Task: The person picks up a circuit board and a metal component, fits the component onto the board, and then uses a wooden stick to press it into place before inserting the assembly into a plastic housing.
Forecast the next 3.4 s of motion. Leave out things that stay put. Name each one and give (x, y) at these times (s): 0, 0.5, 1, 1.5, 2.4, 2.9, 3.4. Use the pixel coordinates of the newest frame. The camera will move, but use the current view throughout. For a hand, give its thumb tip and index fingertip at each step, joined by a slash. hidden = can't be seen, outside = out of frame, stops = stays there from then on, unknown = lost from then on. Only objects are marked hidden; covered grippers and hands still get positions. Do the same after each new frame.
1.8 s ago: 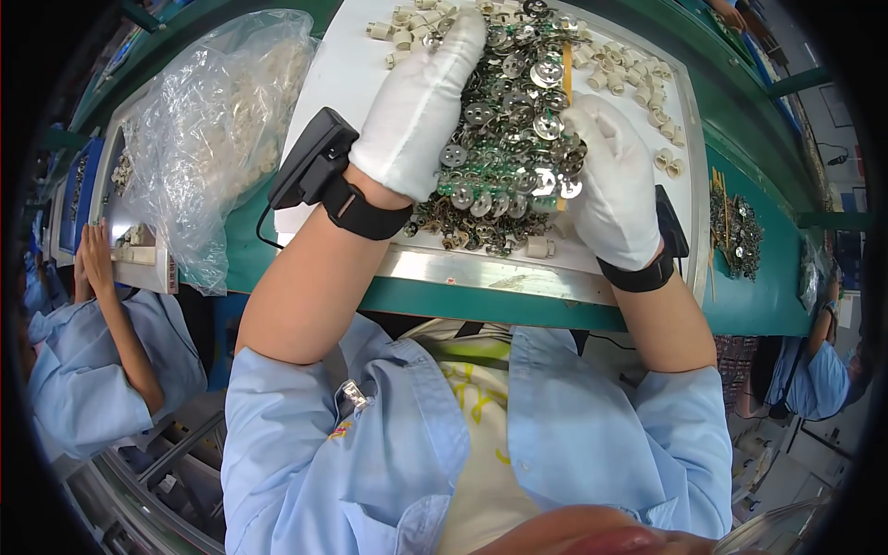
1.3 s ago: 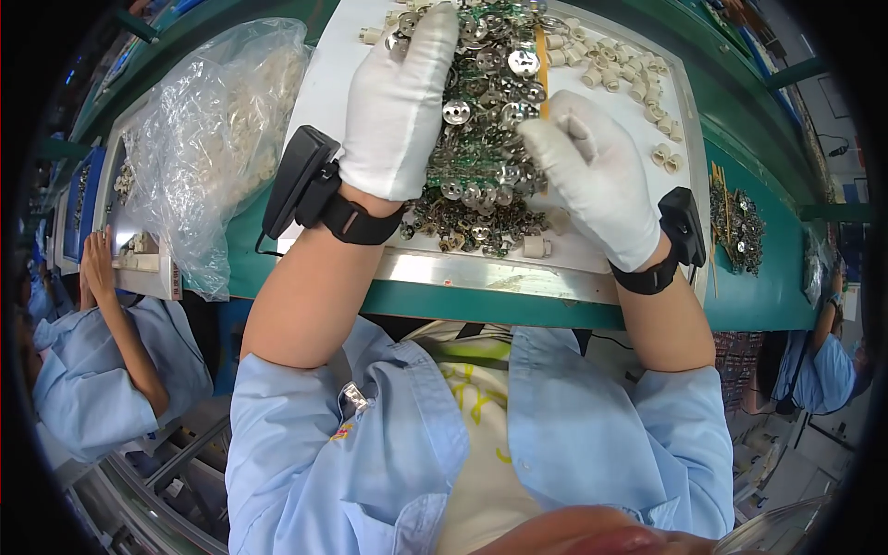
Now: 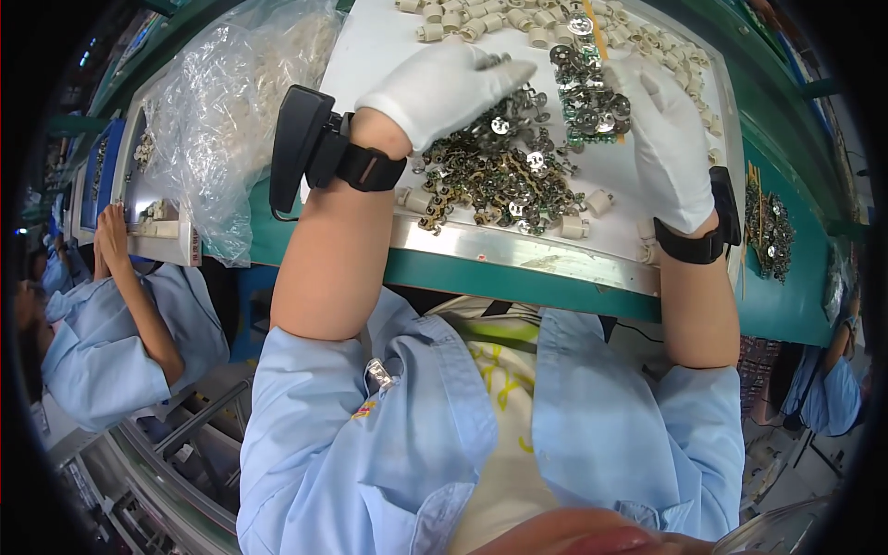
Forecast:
circuit board panel with yellow edge strip: (588, 80) (596, 70) (566, 61) (581, 73) (575, 40) (573, 45) (564, 54)
left hand: (520, 59)/(482, 77) (526, 80)/(512, 66) (570, 62)/(567, 65) (577, 56)/(576, 55) (596, 79)/(601, 54) (587, 80)/(592, 74) (573, 73)/(575, 46)
right hand: (609, 76)/(588, 74) (627, 64)/(608, 57) (582, 86)/(575, 99) (595, 88)/(577, 91) (606, 95)/(586, 87) (598, 104)/(576, 90) (607, 83)/(582, 65)

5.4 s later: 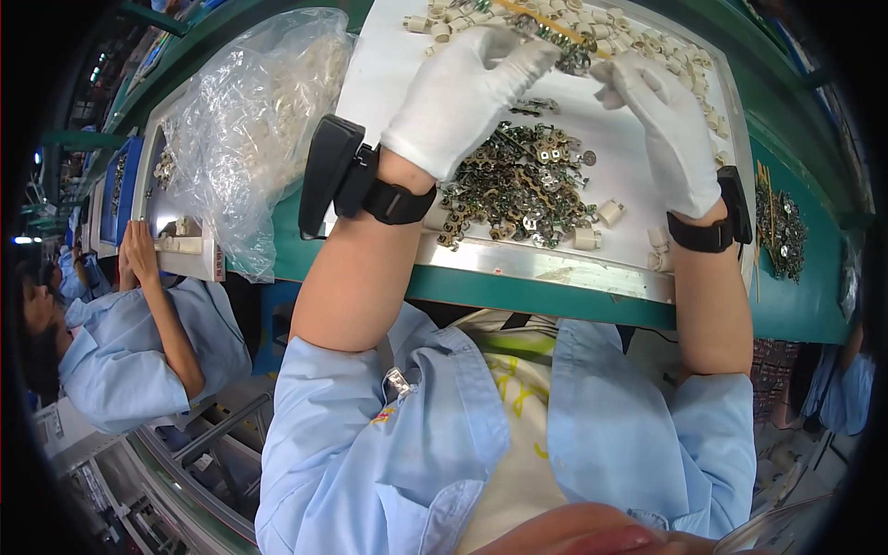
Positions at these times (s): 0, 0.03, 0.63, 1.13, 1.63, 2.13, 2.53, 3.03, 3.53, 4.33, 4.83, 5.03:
circuit board panel with yellow edge strip: (548, 33) (545, 33) (545, 58) (549, 40) (548, 49) (557, 48) (560, 58) (726, 25) (812, 184) hidden hidden hidden
left hand: (548, 60)/(534, 61) (551, 55)/(540, 52) (570, 82)/(579, 71) (577, 107)/(581, 89) (537, 42)/(548, 58) (512, 18)/(527, 34) (495, 19)/(523, 32) (545, 103)/(549, 79) (542, 126)/(535, 108) (519, 24)/(528, 15) (518, 11)/(525, 2) (558, 63)/(567, 66)
right hand: (616, 69)/(597, 73) (615, 70)/(595, 76) (620, 80)/(606, 124) (618, 81)/(597, 123) (611, 75)/(601, 122) (616, 73)/(612, 128) (617, 79)/(633, 148) (740, 53)/(715, 70) (811, 216)/(811, 212) (552, 100)/(546, 79) (573, 56)/(567, 66) (592, 79)/(580, 95)

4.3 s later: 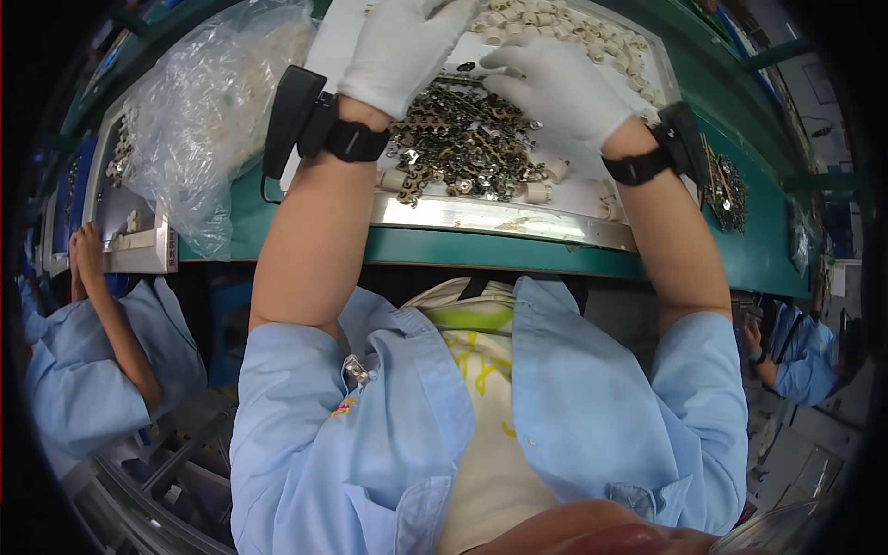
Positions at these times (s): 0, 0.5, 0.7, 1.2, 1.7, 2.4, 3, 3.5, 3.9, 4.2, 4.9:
strip of small circuit boards with metal discs: hidden (516, 55) (521, 59) (513, 69) (492, 59) (494, 72) (498, 72) (492, 77) (457, 41) (463, 40) (494, 51)
left hand: (474, 8)/(483, 2) outside (508, 43)/(516, 48) (520, 51)/(523, 57) (532, 69)/(529, 62) (515, 81)/(505, 69) (522, 82)/(515, 71) (516, 83)/(514, 70) (505, 49)/(499, 40) (502, 38)/(501, 41) (534, 65)/(538, 55)
right hand: (500, 81)/(495, 64) (522, 39)/(515, 51) (539, 55)/(527, 74) (547, 69)/(538, 77) (541, 70)/(532, 73) (527, 70)/(530, 70) (539, 55)/(522, 68) (526, 73)/(519, 83) (540, 66)/(529, 63) (527, 83)/(518, 82) (535, 73)/(524, 68)

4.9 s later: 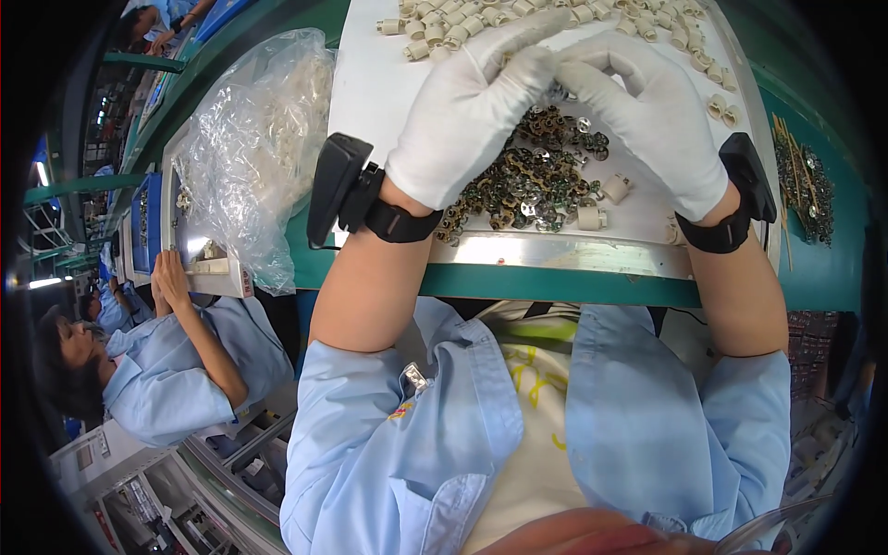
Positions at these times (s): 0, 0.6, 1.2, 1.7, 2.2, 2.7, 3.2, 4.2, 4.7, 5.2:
strip of small circuit boards with metal discs: (511, 61) (544, 54) (549, 77) (530, 54) (545, 64) (558, 71) (564, 73) hidden hidden hidden
left hand: (558, 70)/(564, 54) (558, 73)/(554, 51) (569, 90)/(560, 71) (538, 65)/(536, 43) (559, 85)/(544, 62) (552, 85)/(550, 79) (554, 86)/(550, 88) (550, 62)/(554, 58) (552, 67)/(557, 42) (567, 94)/(560, 74)
right hand: (566, 76)/(556, 67) (583, 60)/(584, 54) (585, 68)/(585, 64) (592, 65)/(590, 58) (574, 72)/(555, 47) (569, 90)/(569, 60) (576, 94)/(572, 64) (582, 73)/(561, 60) (594, 86)/(587, 76) (572, 103)/(572, 80)

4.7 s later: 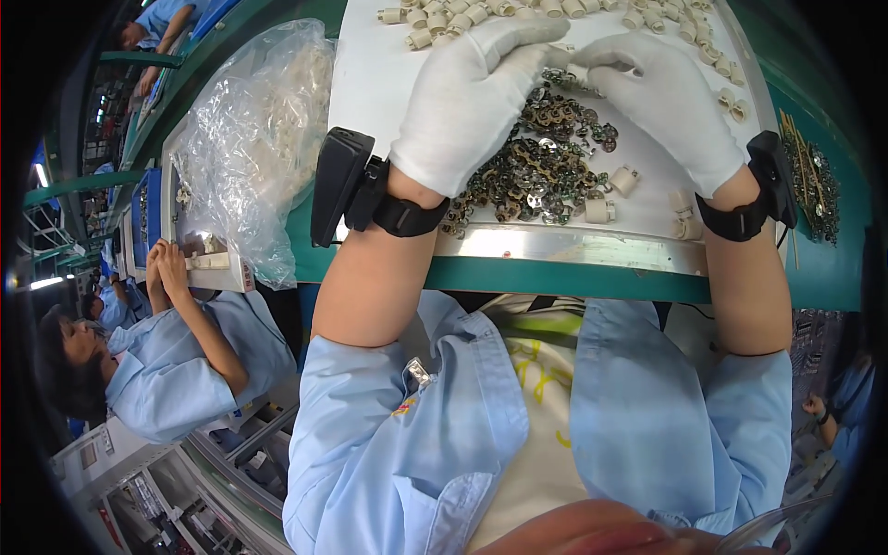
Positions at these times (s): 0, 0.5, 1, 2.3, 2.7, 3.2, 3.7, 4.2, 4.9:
strip of small circuit boards with metal discs: (569, 82) (575, 70) (569, 55) (550, 46) (569, 70) (579, 43) (569, 38) (523, 20) (578, 48)
left hand: (558, 55)/(563, 29) (574, 82)/(566, 63) (582, 74)/(574, 48) (505, 11)/(545, 29) (483, 7)/(509, 9) (558, 43)/(562, 53) (561, 50)/(557, 58) (520, 20)/(527, 43) (572, 60)/(565, 74)
right hand: (600, 75)/(593, 65) (579, 91)/(579, 69) (584, 70)/(589, 61) (560, 79)/(551, 49) (573, 79)/(551, 81) (582, 80)/(586, 95) (579, 65)/(585, 75) (594, 47)/(593, 48) (574, 86)/(591, 89)

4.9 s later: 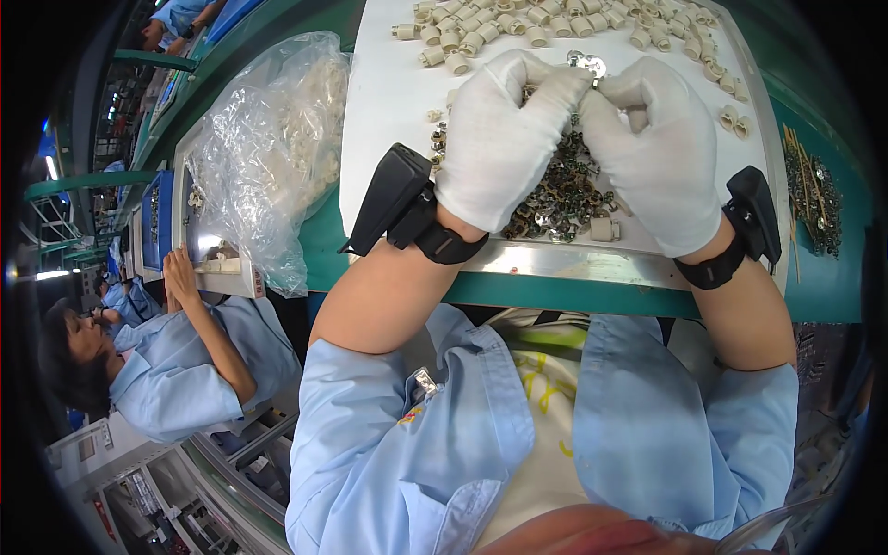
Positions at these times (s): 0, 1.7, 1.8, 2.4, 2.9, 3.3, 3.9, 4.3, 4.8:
strip of small circuit boards with metal discs: (586, 67) (561, 83) (561, 83) (589, 74) (595, 89) (595, 48) hidden hidden hidden
cluster of small circuit boards with metal discs: hidden hidden hidden hidden hidden hidden (541, 133) (548, 88) (550, 58)
left hand: (580, 80)/(574, 94) (550, 57)/(567, 41) (549, 56)/(565, 39) (570, 84)/(575, 83) (574, 89)/(566, 96) (554, 66)/(558, 48) (510, 45)/(529, 31) (515, 33)/(529, 29) (525, 30)/(543, 51)
right hand: (582, 105)/(598, 109) (581, 95)/(581, 62) (582, 91)/(585, 60) (590, 91)/(602, 70) (592, 100)/(604, 86) (611, 62)/(607, 49) (556, 140)/(556, 122) (582, 102)/(580, 91) (590, 76)/(587, 73)

